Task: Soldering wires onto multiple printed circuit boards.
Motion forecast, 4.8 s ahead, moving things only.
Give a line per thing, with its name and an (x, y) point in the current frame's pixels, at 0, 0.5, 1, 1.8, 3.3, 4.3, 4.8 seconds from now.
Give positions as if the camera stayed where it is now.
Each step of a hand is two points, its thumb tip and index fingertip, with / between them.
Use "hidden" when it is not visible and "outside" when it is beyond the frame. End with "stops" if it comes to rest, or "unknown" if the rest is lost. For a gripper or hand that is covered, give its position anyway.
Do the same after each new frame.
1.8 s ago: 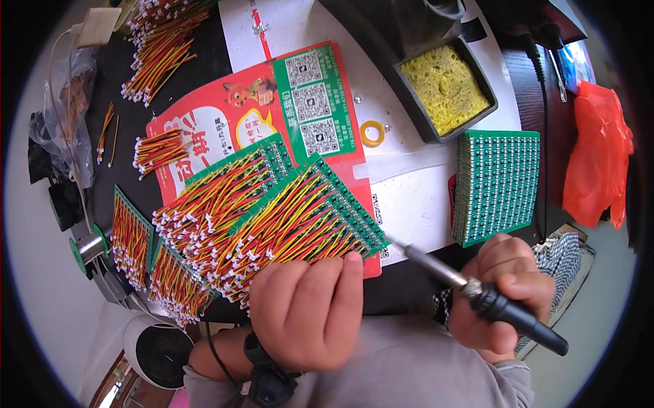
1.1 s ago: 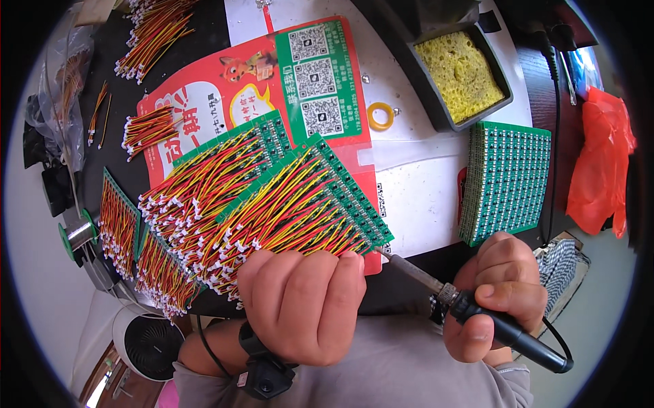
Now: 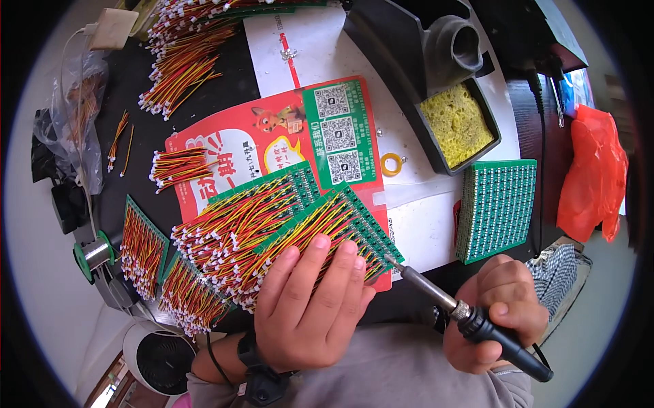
black-handled soldering iron: (474, 321) (455, 303) (451, 301) (464, 302) stops
right hand: (447, 374)/(488, 313) (434, 328)/(468, 290) (427, 323)/(465, 289) (456, 341)/(478, 293) (461, 341)/(483, 295) (462, 340)/(485, 293) (448, 346)/(481, 292)

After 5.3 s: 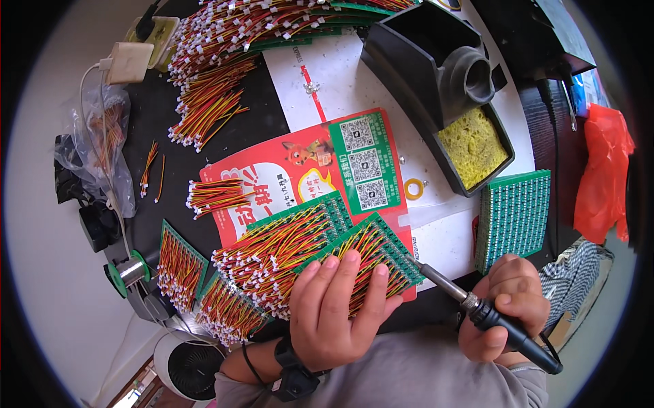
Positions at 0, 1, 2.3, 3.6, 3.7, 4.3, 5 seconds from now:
black-handled soldering iron: (482, 312) (484, 314) (484, 314) (451, 272) (465, 262) (538, 298) hidden
green circuit board panel with red and yellow wires: (358, 262) (360, 263) (356, 264) (358, 253) (366, 246) (407, 277) hidden
green circuit board panel with red and yellow wires: (231, 308) (231, 308) (231, 308) (231, 308) (231, 308) (231, 308) (243, 314)
left hand: (396, 297)/(379, 268) (398, 298)/(376, 262) (392, 297)/(374, 264) (383, 286)/(376, 262) (386, 285)/(382, 261) (405, 314)/(392, 302) (300, 353)/(229, 362)
right hand: (467, 348)/(496, 303) (463, 353)/(499, 301) (460, 352)/(498, 303) (411, 290)/(412, 283) (418, 275)/(422, 270) (471, 301)/(504, 311) (484, 339)/(537, 317)

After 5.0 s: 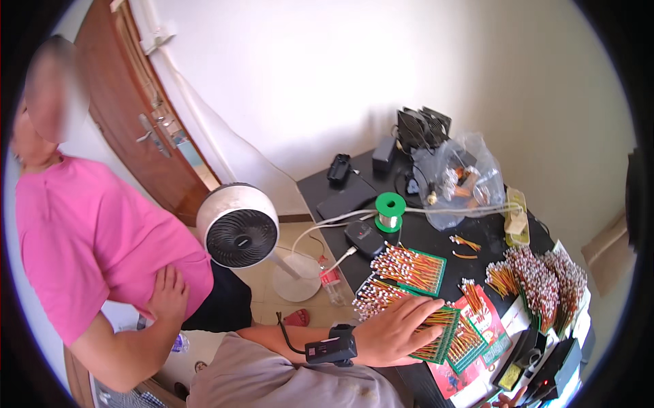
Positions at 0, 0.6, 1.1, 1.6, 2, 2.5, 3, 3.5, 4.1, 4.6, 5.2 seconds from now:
black-handled soldering iron: hidden hidden (512, 402) outside (535, 395) (522, 407) (519, 405) stops
green circuit board panel with red and yellow wires: (414, 321) (409, 317) (396, 307) (396, 307) (402, 308) (397, 314) (413, 275) (416, 267) (408, 265) (412, 263) (418, 266)
green circuit board panel with red and yellow wires: (410, 268) (410, 268) (410, 268) (410, 268) (410, 268) (410, 268) (410, 268) (431, 270) (421, 272) (427, 269) (431, 271)
left hand: (420, 361)/(439, 330) (417, 367)/(444, 332) (417, 396)/(461, 362) outside/(474, 396) (388, 347)/(415, 314) (392, 341)/(408, 319) (406, 297)/(430, 265) (414, 290)/(434, 263) (403, 290)/(425, 264) (410, 289)/(431, 263) (410, 289)/(444, 266)
right hand: (487, 406)/(505, 407) (497, 388)/(508, 391) (491, 399)/(506, 395) outside (517, 390)/(529, 391) (505, 403)/(516, 403) (500, 399)/(512, 400) (501, 396)/(509, 397) stops

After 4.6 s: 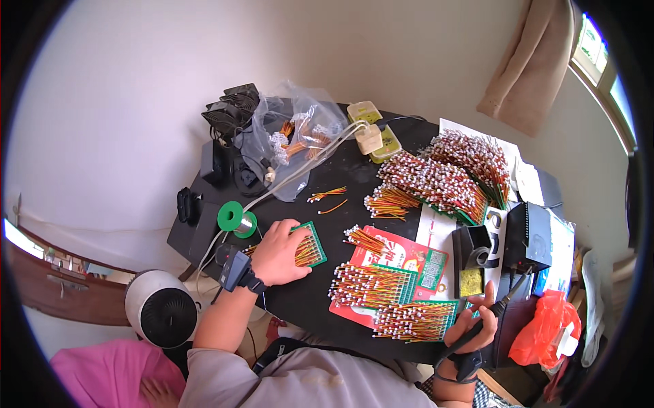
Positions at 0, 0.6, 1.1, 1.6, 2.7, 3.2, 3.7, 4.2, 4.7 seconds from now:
black-handled soldering iron: (498, 309) (493, 311) (477, 308) (489, 309) (489, 308) (490, 306) stops
green circuit board panel with red and yellow wires: (289, 248) (290, 252) (272, 256) (283, 249) (250, 176) (244, 145) (269, 166) (278, 170) (276, 168)
green circuit board panel with red and yellow wires: (308, 242) (307, 246) (285, 255) (297, 245) (265, 172) (258, 143) hidden hidden hidden
left hand: (306, 269)/(307, 235) (302, 273)/(314, 235) (281, 275)/(288, 238) (290, 275)/(301, 232) (254, 206)/(272, 157) (240, 171)/(261, 128) (273, 185)/(286, 153) (281, 184)/(286, 154) (282, 186)/(287, 151)
right hand: (469, 311)/(480, 308) (465, 311)/(477, 309) (450, 306)/(465, 308) (460, 309)/(474, 308) (461, 308)/(473, 307) (463, 307)/(474, 305) (464, 306)/(476, 303) stops

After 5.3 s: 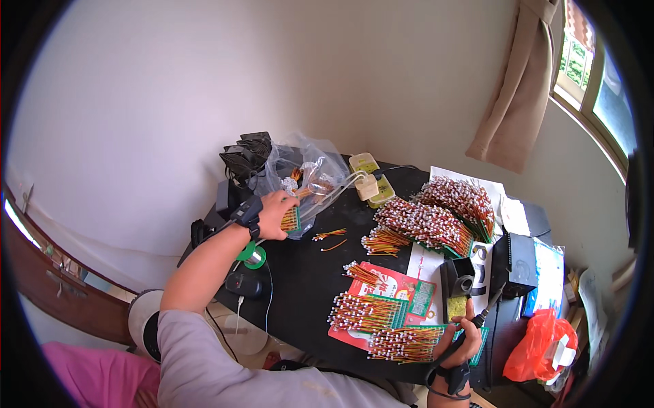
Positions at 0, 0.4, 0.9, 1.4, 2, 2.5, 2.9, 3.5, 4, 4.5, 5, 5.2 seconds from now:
black-handled soldering iron: (477, 322) (476, 320) (464, 324) (453, 318) (450, 318) (470, 324) (477, 327) (472, 327) (465, 332) (478, 334) (467, 337) (463, 338)
left hand: (283, 232)/(294, 202) (284, 235)/(298, 207) (298, 267)/(304, 263) (351, 324)/(356, 323) (355, 287)/(359, 290) (354, 285)/(362, 286) (362, 338)/(383, 319) (357, 335)/(379, 315) (355, 328)/(374, 308) (181, 373)/(217, 273) (392, 309)/(398, 301) (388, 315)/(395, 301)
right hand: (453, 326)/(461, 321) (453, 323)/(461, 319) (441, 326)/(453, 323) (430, 322)/(444, 318) (427, 322)/(440, 316) (443, 327)/(455, 323) (450, 329)/(463, 326) (445, 330)/(456, 327) (437, 338)/(450, 335) (461, 350)/(473, 335) (462, 341)/(469, 327) (454, 337)/(468, 327)

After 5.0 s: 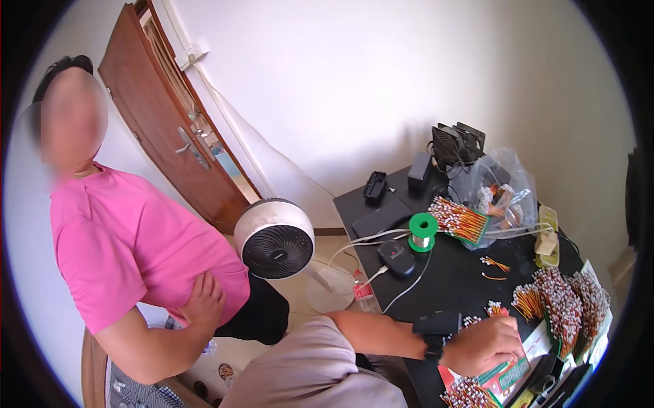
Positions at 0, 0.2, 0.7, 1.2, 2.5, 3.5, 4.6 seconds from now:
green circuit board panel with red and yellow wires: hidden hidden (480, 396) (469, 394) outside (449, 389) (412, 364)
left hand: (504, 361)/(515, 357) (494, 365)/(513, 355) (445, 374)/(477, 358) (446, 363)/(475, 350) outside (446, 407)/(467, 404) (402, 388)/(430, 375)
right hand: outside outside outside outside/(476, 404) unknown

